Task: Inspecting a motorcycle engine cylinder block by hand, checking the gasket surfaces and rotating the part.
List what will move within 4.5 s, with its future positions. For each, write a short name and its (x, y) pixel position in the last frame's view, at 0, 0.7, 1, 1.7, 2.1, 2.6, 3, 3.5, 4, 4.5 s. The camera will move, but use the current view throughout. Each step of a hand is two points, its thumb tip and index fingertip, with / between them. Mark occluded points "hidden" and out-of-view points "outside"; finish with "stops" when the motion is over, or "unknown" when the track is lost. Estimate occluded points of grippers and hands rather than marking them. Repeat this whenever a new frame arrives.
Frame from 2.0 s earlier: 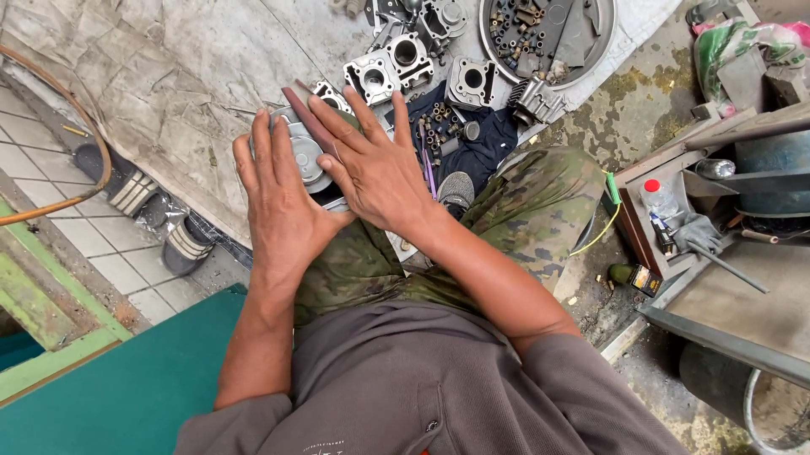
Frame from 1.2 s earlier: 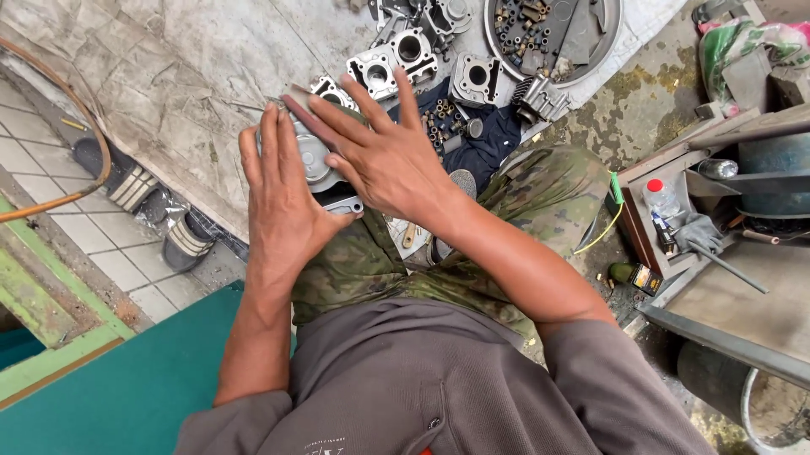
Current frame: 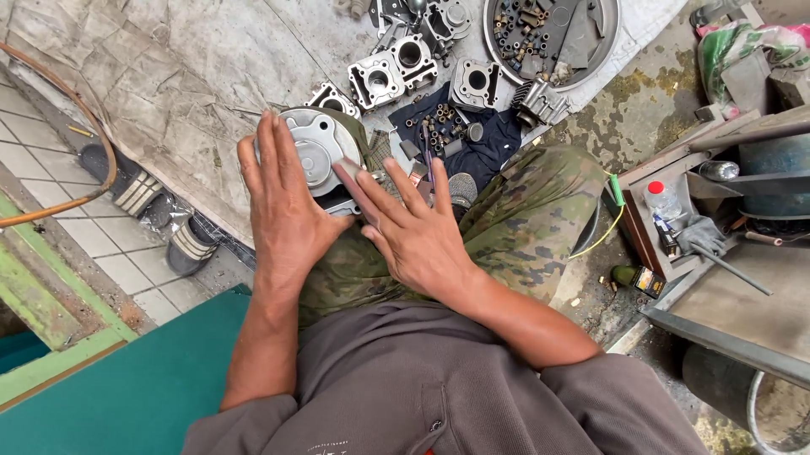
reddish-brown sanding stick: (361, 197) (341, 176) (339, 169) (321, 133) (320, 126) (326, 138) (329, 136) (345, 167) (347, 180) (335, 149)
left hand: (344, 203)/(282, 122) (344, 194)/(285, 123) (334, 190)/(284, 123) (360, 198)/(292, 127) (358, 206)/(290, 125) (353, 199)/(285, 125) (346, 180)/(281, 125) (316, 171)/(278, 124) (321, 178)/(272, 122) (322, 177)/(276, 122)
right hand: (368, 226)/(352, 182) (329, 211)/(322, 166) (333, 198)/(329, 152) (331, 171)/(312, 121) (330, 161)/(306, 109) (335, 173)/(316, 123) (336, 176)/(324, 126) (344, 199)/(334, 153) (346, 212)/(338, 167) (337, 178)/(329, 135)

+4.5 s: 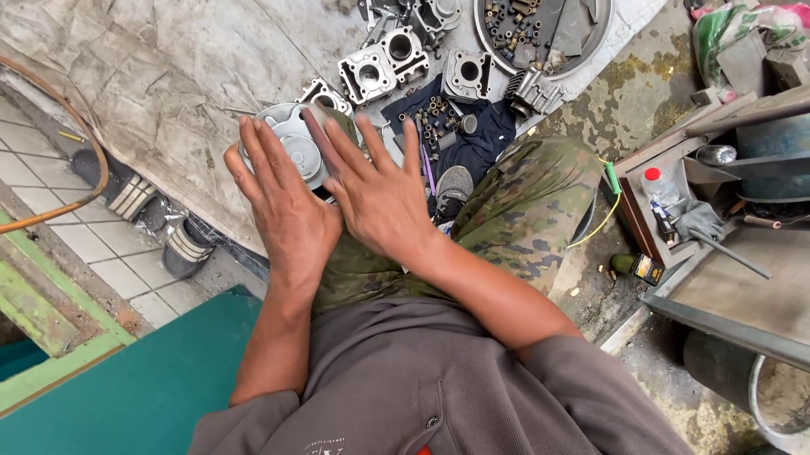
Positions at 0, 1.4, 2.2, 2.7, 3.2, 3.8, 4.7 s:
silver engine cylinder block: (295, 155) (303, 161) (312, 162) (310, 161) stops
reddish-brown sanding stick: (325, 147) (328, 149) (354, 155) (342, 149) (353, 183) (338, 160) (334, 141)
left hand: (314, 175)/(264, 121) (334, 183)/(276, 128) (347, 181)/(288, 125) (342, 178)/(285, 122) (345, 187)/(285, 125) (340, 175)/(288, 125) (352, 191)/(280, 124)
right hand: (328, 176)/(318, 132) (337, 181)/(317, 140) (351, 169)/(333, 139) (333, 164)/(331, 119) (346, 193)/(339, 150) (331, 176)/(322, 128) (332, 160)/(312, 117)

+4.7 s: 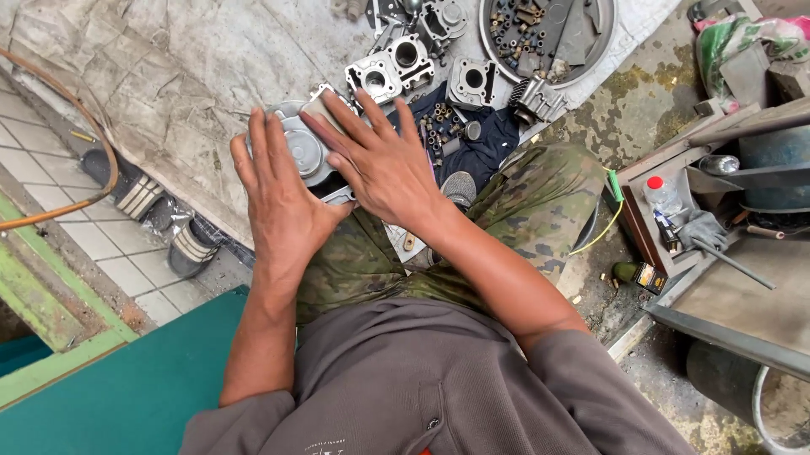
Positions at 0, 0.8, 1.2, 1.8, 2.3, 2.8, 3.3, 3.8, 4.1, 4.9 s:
reddish-brown sanding stick: (330, 138) (353, 125) (305, 91) (342, 174) (324, 164) (313, 132) (307, 128) (341, 140) (343, 196) (295, 52)
left hand: (348, 189)/(277, 119) (352, 202)/(277, 125) (325, 239)/(284, 118) (360, 200)/(294, 120) (321, 184)/(273, 117) (324, 172)/(282, 114) (318, 166)/(280, 112) (342, 179)/(279, 113) (327, 172)/(279, 113) (317, 233)/(259, 171)
right hand: (328, 157)/(308, 113) (357, 137)/(333, 97) (319, 107)/(287, 85) (337, 203)/(333, 149) (321, 187)/(310, 135) (308, 158)/(298, 104) (310, 154)/(293, 104) (346, 170)/(338, 120) (351, 219)/(335, 175) (314, 78)/(280, 40)

